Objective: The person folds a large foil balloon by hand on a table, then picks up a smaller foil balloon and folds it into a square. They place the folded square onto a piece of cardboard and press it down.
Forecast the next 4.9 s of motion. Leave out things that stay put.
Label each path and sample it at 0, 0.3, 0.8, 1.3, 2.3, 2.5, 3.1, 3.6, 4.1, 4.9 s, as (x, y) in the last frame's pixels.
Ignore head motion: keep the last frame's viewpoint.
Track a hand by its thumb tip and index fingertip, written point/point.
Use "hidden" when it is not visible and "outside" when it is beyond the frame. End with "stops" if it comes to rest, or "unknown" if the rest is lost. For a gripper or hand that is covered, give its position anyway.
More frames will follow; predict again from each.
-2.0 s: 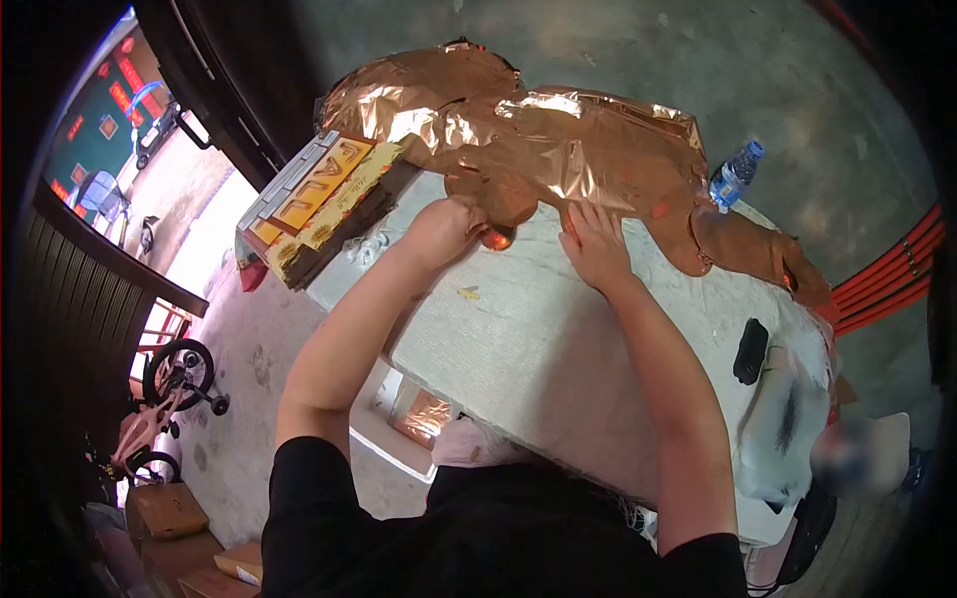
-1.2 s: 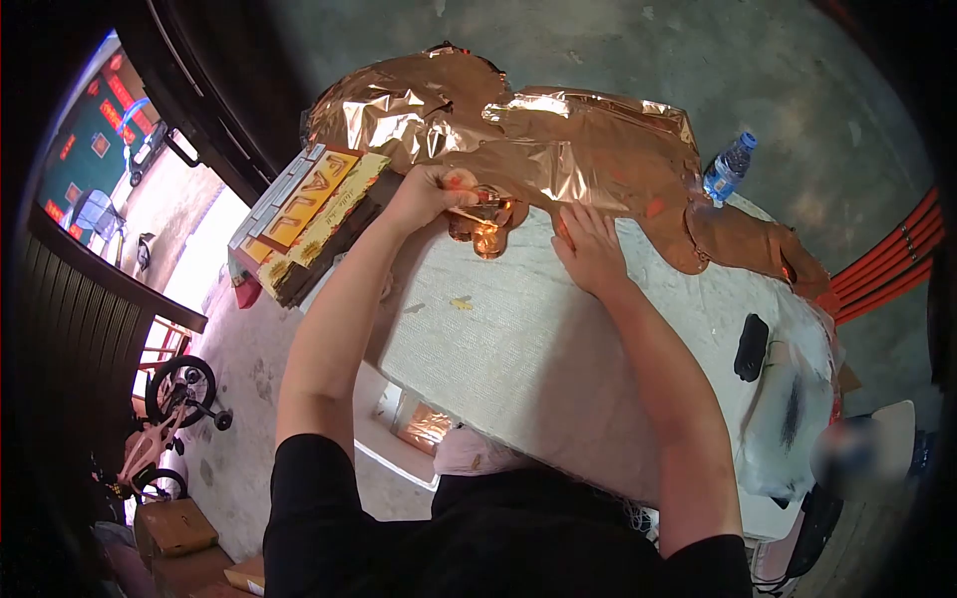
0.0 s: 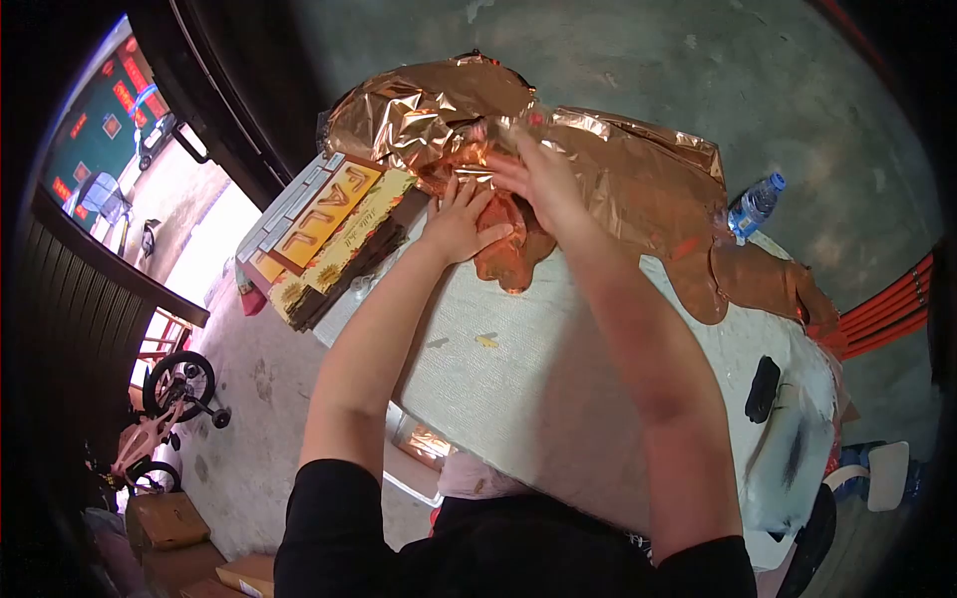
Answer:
rose-gold foil letter A balloon: (434, 127) (461, 98) (589, 44) (609, 358) (590, 406) (609, 398) stops
rose-gold foil letter L balloon: (636, 179) (636, 179) (636, 179) (636, 179) (636, 179) (643, 197) (671, 184) (640, 177) (636, 173) (632, 173)
left hand: (511, 235)/(489, 194) (513, 233)/(490, 189) (509, 231)/(487, 192) (574, 297)/(578, 262) (570, 250)/(572, 235) (584, 205)/(582, 174) (618, 137)/(609, 130) (583, 128)/(582, 111) (558, 207)/(555, 196) (536, 212)/(533, 186)
right hand: (519, 133)/(505, 140) outside (855, 85)/(814, 63) (720, 492)/(711, 487) (648, 425)/(661, 379) (670, 360)/(687, 317) (664, 287)/(696, 253) (660, 240)/(684, 210) unknown

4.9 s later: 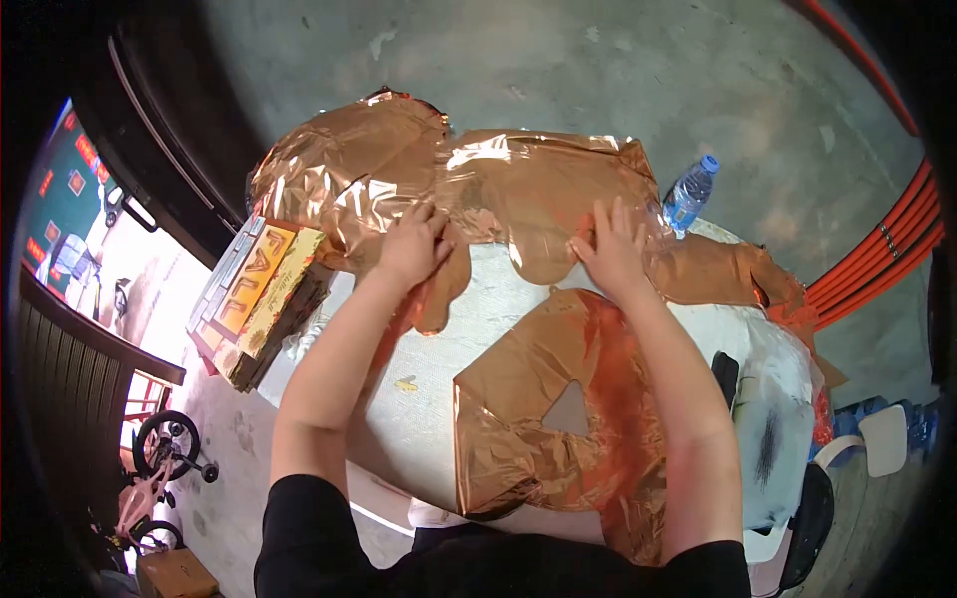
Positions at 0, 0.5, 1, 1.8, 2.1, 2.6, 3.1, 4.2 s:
rose-gold foil letter L balloon: (546, 187) (537, 184) (544, 182) (543, 197) (668, 156) (662, 216) (627, 397) (565, 447)
left hand: (449, 246)/(444, 219) (447, 241)/(434, 205) (442, 236)/(408, 188) (446, 241)/(447, 224) (449, 237)/(448, 227) (455, 232)/(449, 222) (498, 392)/(495, 352) (454, 436)/(484, 423)
right hand: (580, 241)/(604, 200) (478, 240)/(481, 235) (472, 216)/(485, 226) (551, 149)/(552, 155) (725, 66)/(724, 71) (680, 267)/(677, 253) (586, 482)/(580, 481) (584, 535)/(576, 540)

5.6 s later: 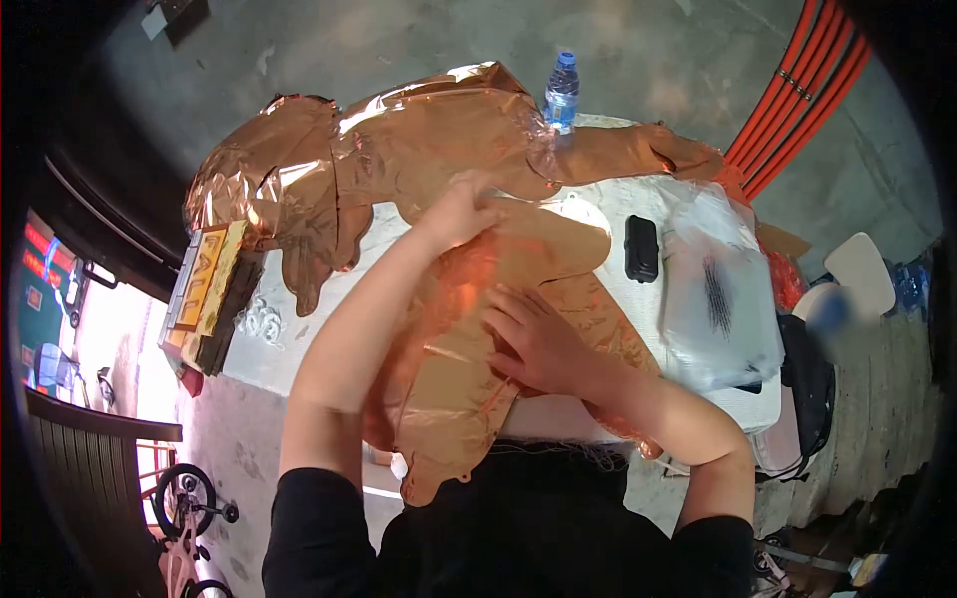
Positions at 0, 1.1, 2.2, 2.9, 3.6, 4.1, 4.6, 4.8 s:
rose-gold foil letter L balloon: (478, 321) (500, 302) (506, 268) (509, 282) stops
left hand: (501, 210)/(501, 185) (424, 343)/(433, 291) (465, 201)/(462, 205) (415, 355)/(426, 305) (416, 357)/(425, 309) (414, 356)/(425, 307) (447, 315)/(452, 275) (470, 278)/(477, 248)
right hand: (492, 358)/(486, 316) (487, 376)/(479, 316) (487, 367)/(477, 313) (493, 368)/(480, 308) unknown

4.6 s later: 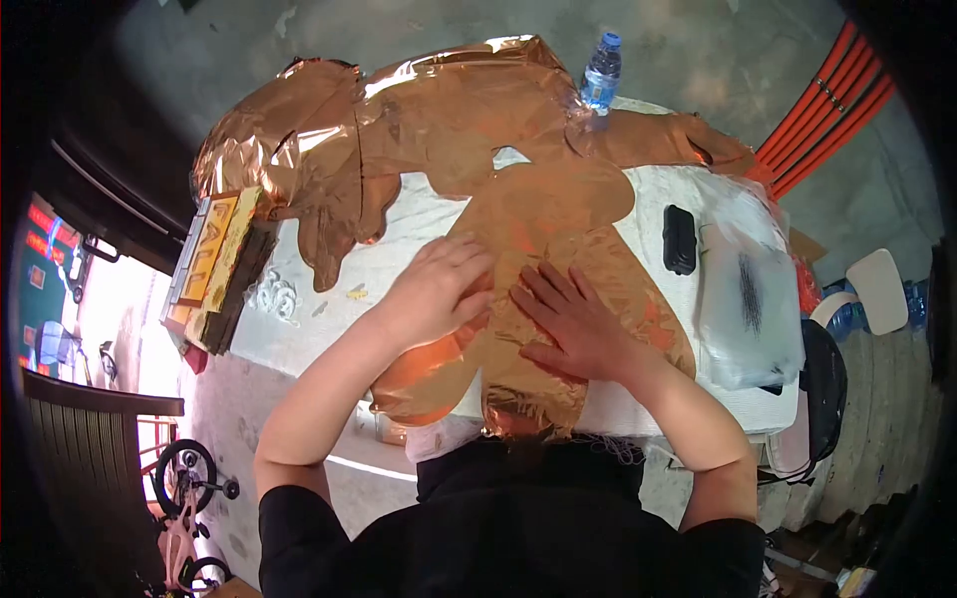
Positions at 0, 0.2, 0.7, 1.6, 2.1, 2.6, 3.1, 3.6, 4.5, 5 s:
rose-gold foil letter L balloon: (655, 141) (655, 141) (655, 141) (658, 132) (658, 133) (651, 130) (653, 129) (661, 131) (705, 39) (702, 155)
left hand: (486, 296)/(493, 254) (508, 257)/(517, 226) stops
right hand: (526, 350)/(518, 289) (526, 351)/(517, 291) (537, 323)/(530, 275) (584, 143)/(596, 145) (597, 138)/(599, 139) (576, 145)/(586, 144) (585, 129)/(594, 142) (604, 140)/(606, 130) outside (782, 18)/(772, 13)

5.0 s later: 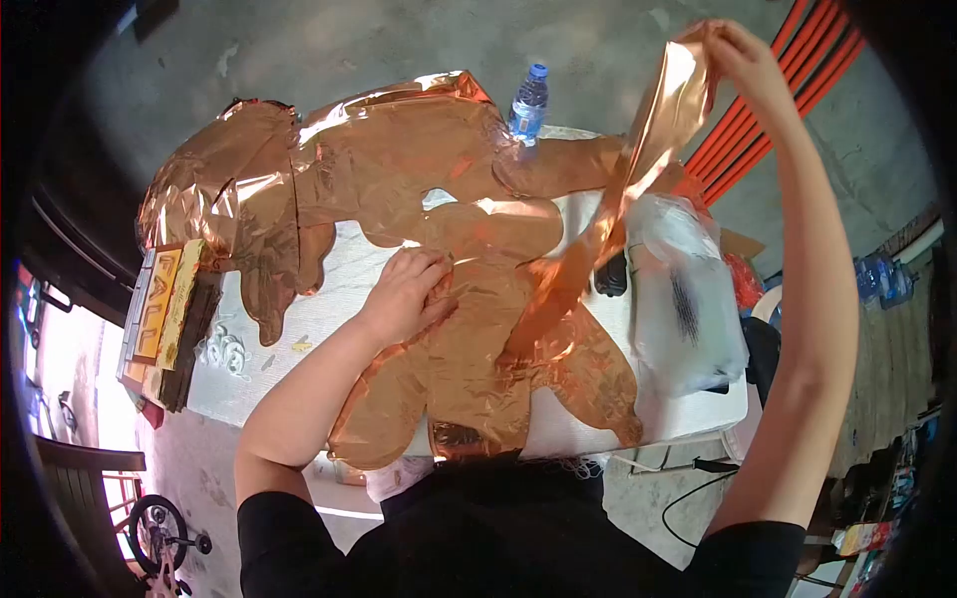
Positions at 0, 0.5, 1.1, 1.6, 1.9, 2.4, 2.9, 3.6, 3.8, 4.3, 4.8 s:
rose-gold foil letter L balloon: (628, 179) (528, 120) (505, 304) (496, 308) (494, 311) (486, 314) (481, 313) stops
left hand: (445, 303)/(447, 265) (447, 305)/(448, 266) (445, 303)/(449, 263) (444, 302)/(448, 264) (433, 292)/(444, 264) (439, 296)/(438, 242) (434, 292)/(437, 242) (420, 289)/(424, 262) (422, 291)/(424, 262) (420, 289)/(423, 262) (417, 288)/(420, 253)
right hand: (712, 37)/(702, 33) (685, 114)/(615, 75) (516, 393)/(493, 359) (465, 338)/(475, 277) unknown

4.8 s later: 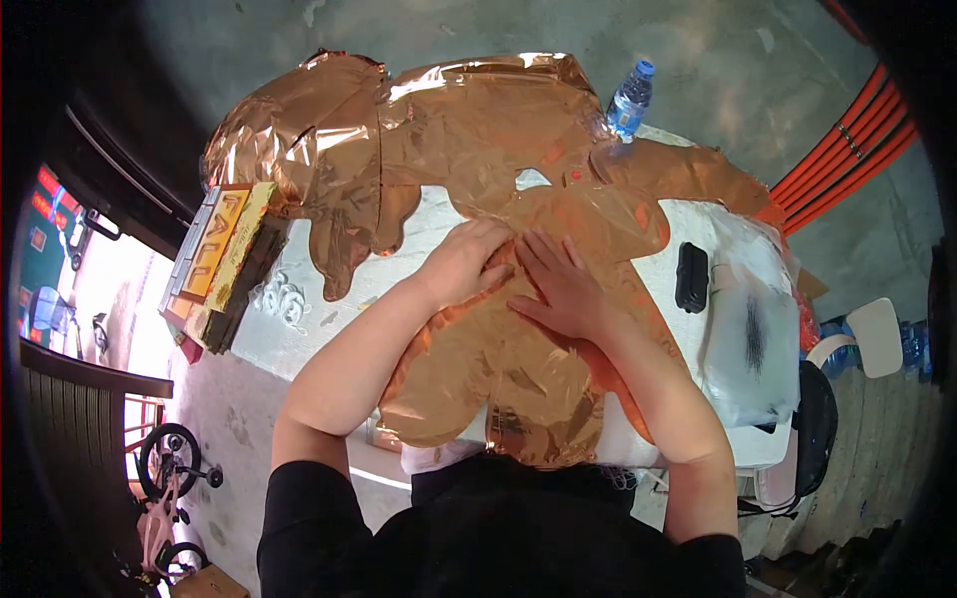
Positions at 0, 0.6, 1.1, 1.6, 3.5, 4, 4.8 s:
left hand: (501, 268)/(510, 233) (490, 296)/(500, 266) (481, 379)/(496, 361) (482, 379)/(495, 364) (481, 382)/(493, 367) (481, 222)/(487, 211) (623, 180)/(609, 181)

